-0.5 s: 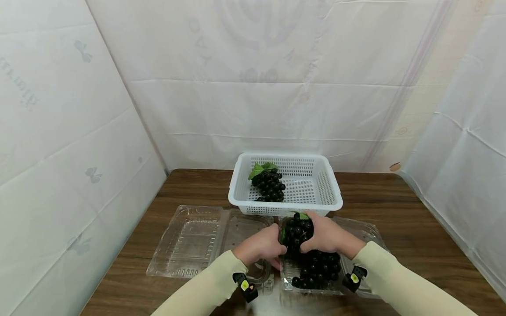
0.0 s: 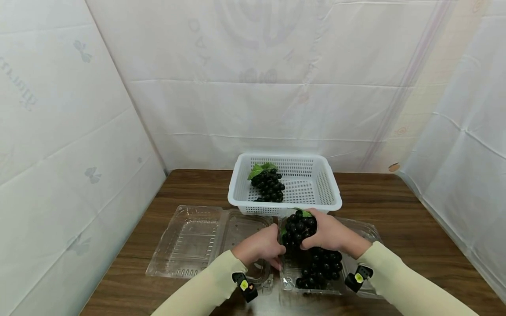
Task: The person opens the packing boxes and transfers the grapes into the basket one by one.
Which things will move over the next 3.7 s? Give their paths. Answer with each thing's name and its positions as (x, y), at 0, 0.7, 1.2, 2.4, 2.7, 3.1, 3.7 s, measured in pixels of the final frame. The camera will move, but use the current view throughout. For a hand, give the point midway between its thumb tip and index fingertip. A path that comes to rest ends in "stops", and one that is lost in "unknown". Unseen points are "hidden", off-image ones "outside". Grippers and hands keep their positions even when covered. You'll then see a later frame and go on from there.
bunch of black grapes with a green leaf: (311, 250) (314, 244) (318, 233) (323, 202) (323, 193) (321, 182) (317, 172)
right hand: (295, 228) (296, 222) (302, 209) (313, 178) (314, 170) (314, 161) (312, 154)

